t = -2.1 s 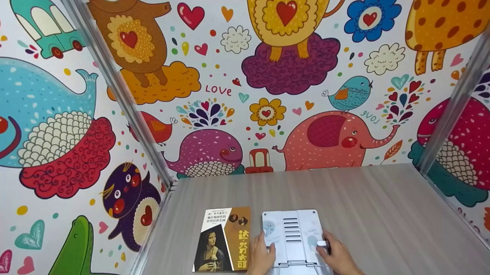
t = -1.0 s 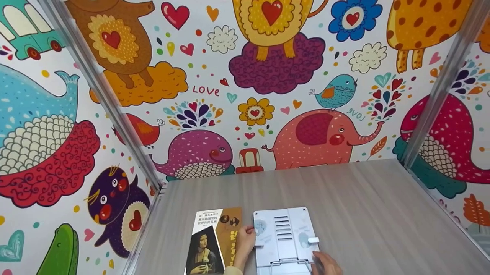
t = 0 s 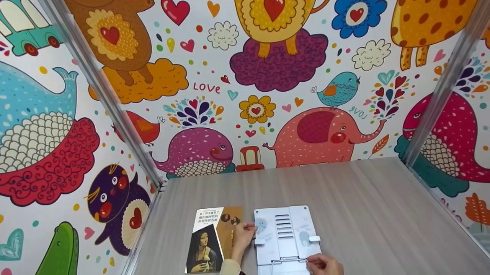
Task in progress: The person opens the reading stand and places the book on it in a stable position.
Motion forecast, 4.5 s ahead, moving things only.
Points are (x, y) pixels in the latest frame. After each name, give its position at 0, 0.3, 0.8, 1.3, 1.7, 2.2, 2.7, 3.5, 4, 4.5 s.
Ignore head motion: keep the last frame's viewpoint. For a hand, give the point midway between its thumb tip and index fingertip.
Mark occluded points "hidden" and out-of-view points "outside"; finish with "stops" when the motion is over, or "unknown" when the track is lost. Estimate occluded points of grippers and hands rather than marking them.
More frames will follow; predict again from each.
right hand: (307, 266) (306, 266) (307, 265) (306, 266) (307, 265) (307, 265) (307, 266) (307, 266) (307, 265) (323, 235)

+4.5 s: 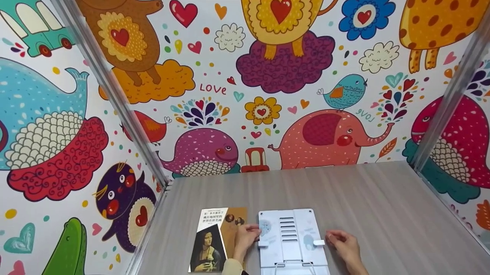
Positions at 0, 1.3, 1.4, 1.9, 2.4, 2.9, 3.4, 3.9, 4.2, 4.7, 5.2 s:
right hand: (328, 238) (319, 235) (319, 235) (319, 235) (319, 231) (319, 228) (320, 228) (321, 229) (322, 230) (323, 232) (323, 235)

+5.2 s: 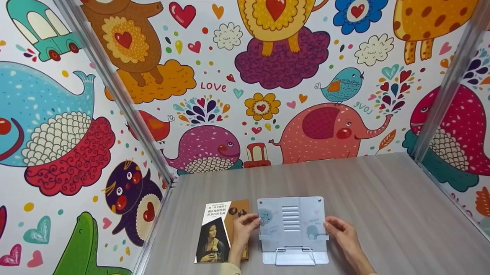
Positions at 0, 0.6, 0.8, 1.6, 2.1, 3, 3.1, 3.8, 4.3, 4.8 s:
left hand: (259, 222) (259, 224) (259, 223) (260, 216) (261, 213) (287, 190) (297, 193) (319, 207) (319, 209) (318, 212)
right hand: (324, 224) (325, 226) (325, 227) (325, 231) (326, 234) (325, 235) (325, 235) (326, 235) (329, 238) (328, 241)

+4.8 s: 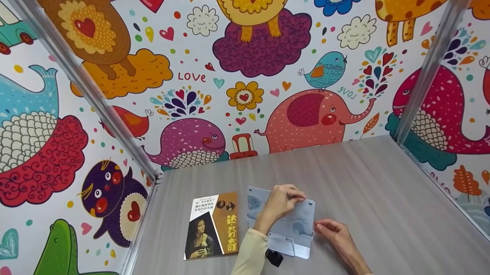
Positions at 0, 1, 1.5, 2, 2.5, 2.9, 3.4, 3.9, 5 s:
left hand: (305, 201) (303, 202) (299, 209) (294, 215) (293, 219) stops
right hand: (316, 228) (310, 231) (312, 225) (297, 218) (296, 220) (295, 221) (295, 221) (293, 226) (298, 214)

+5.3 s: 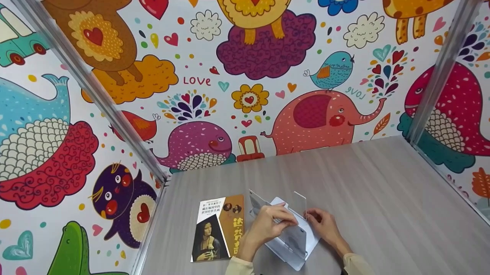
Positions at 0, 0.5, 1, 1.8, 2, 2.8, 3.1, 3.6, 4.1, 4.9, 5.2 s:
white folding metal reading stand: (283, 231) (282, 230) (283, 224) (283, 222) (283, 223) (287, 222) (286, 222) (289, 222) (291, 223) stops
left hand: (296, 226) (295, 224) (291, 222) (291, 229) (291, 231) (281, 224) (280, 224) (290, 228) (293, 229) (306, 234) (307, 234)
right hand: (306, 218) (307, 221) (309, 225) (312, 230) (312, 230) (311, 238) stops

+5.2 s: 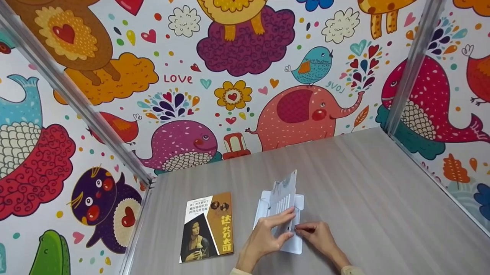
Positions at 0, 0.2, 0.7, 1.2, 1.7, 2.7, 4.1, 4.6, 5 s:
left hand: (294, 226) (296, 228) (298, 229) (299, 230) (297, 230) (289, 187) (298, 175) (298, 175) (294, 174)

